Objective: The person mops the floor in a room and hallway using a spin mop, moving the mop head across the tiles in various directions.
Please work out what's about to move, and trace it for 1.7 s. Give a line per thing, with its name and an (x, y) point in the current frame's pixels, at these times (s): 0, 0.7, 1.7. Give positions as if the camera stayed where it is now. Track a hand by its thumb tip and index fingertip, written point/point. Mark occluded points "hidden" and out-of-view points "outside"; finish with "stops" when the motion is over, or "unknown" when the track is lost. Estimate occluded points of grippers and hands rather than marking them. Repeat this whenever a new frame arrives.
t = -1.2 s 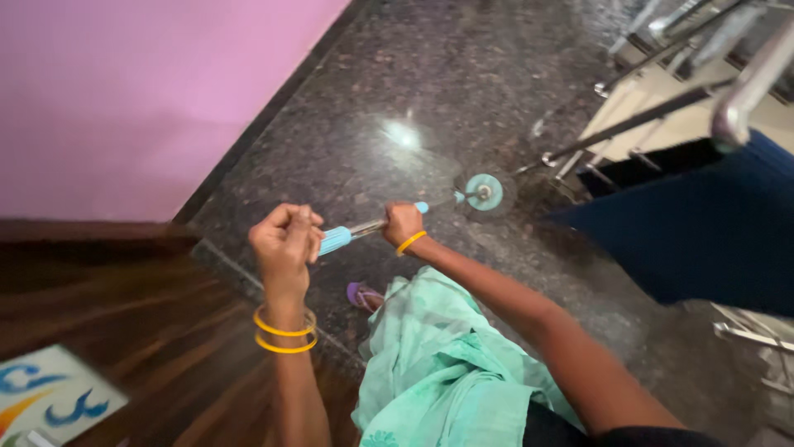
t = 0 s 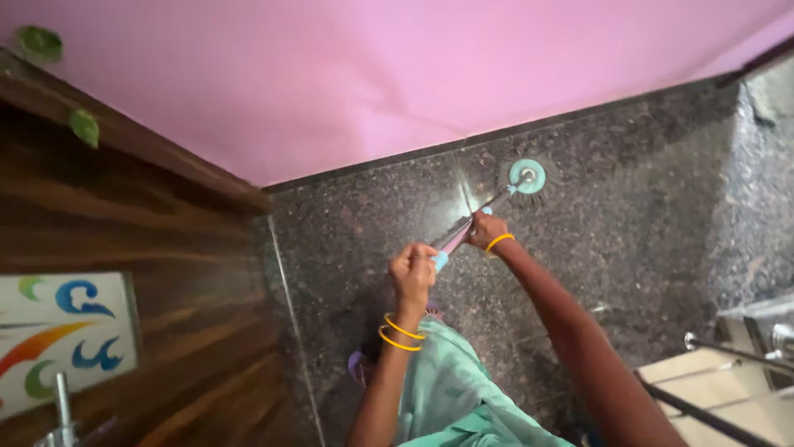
spin mop with light-blue round head and metal handle: (486, 210) (395, 257) outside
left hand: (426, 245)/(438, 258) (318, 356)/(333, 358) outside
right hand: (463, 236)/(475, 221) (384, 280)/(386, 274) outside/(305, 442)

